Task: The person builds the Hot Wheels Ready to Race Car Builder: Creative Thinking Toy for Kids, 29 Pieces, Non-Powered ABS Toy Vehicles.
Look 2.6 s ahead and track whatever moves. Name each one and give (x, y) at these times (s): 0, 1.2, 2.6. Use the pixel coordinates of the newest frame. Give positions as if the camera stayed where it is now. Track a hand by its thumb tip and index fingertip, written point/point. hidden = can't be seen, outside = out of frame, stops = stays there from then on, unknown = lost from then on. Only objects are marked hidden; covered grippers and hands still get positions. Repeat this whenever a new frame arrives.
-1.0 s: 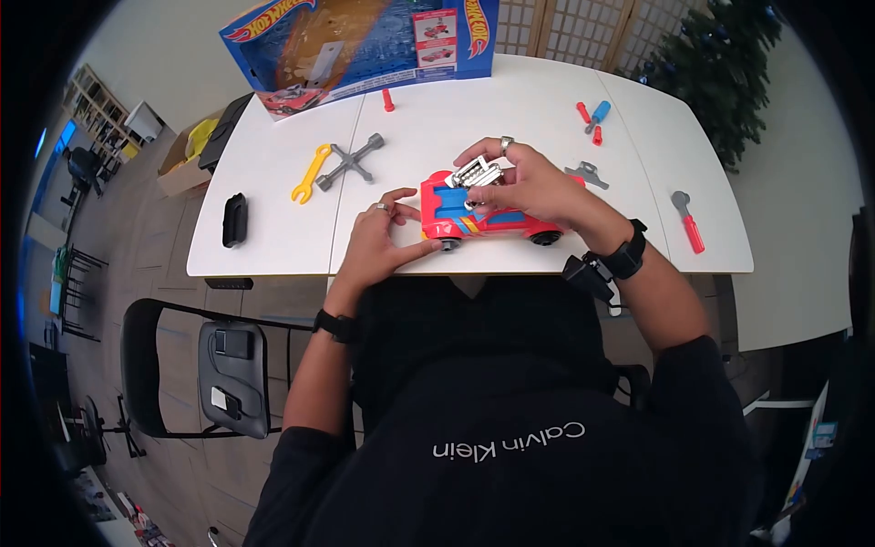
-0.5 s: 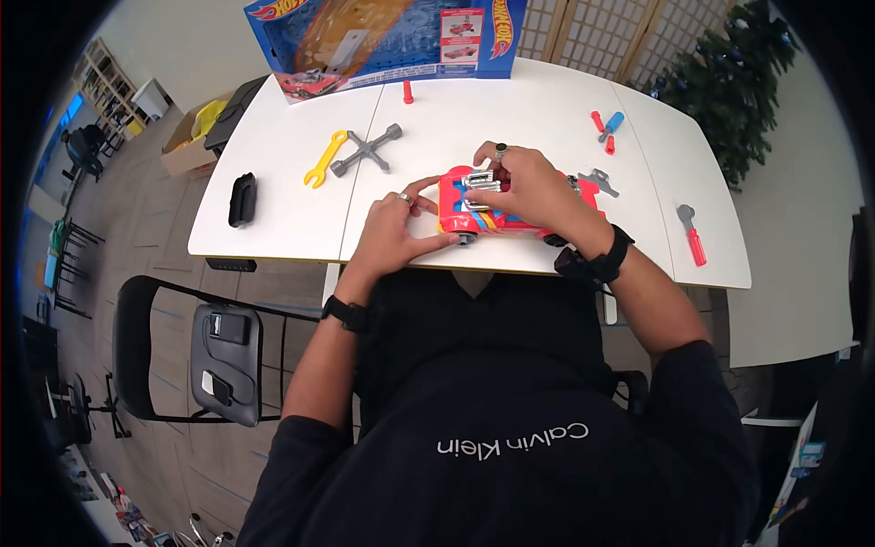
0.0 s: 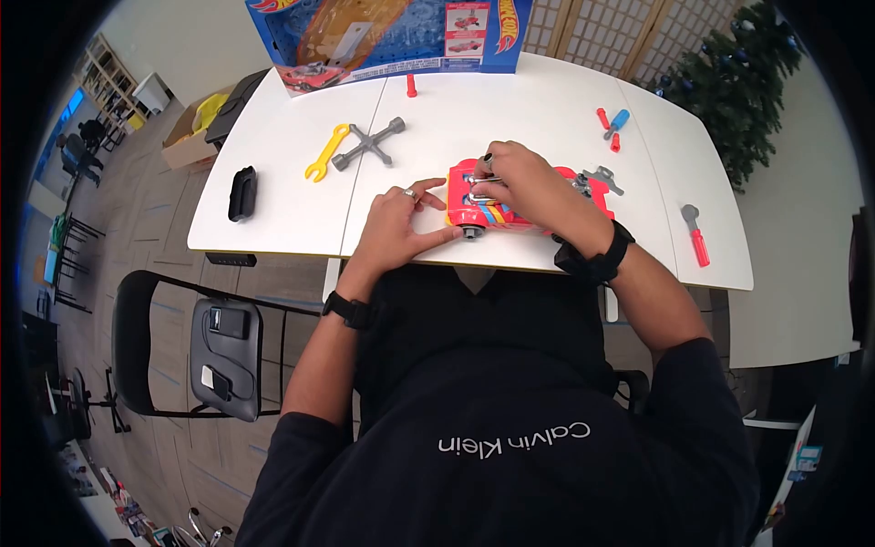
red toy car: (520, 201) (551, 194) (509, 146)
silver toy engine piece: (483, 190) (529, 168) (510, 161)
left hand: (461, 231)/(444, 177) (415, 193)/(424, 189) (411, 206)/(425, 197)
right hand: (475, 188)/(480, 171) (553, 213)/(576, 174) (585, 210)/(585, 212)

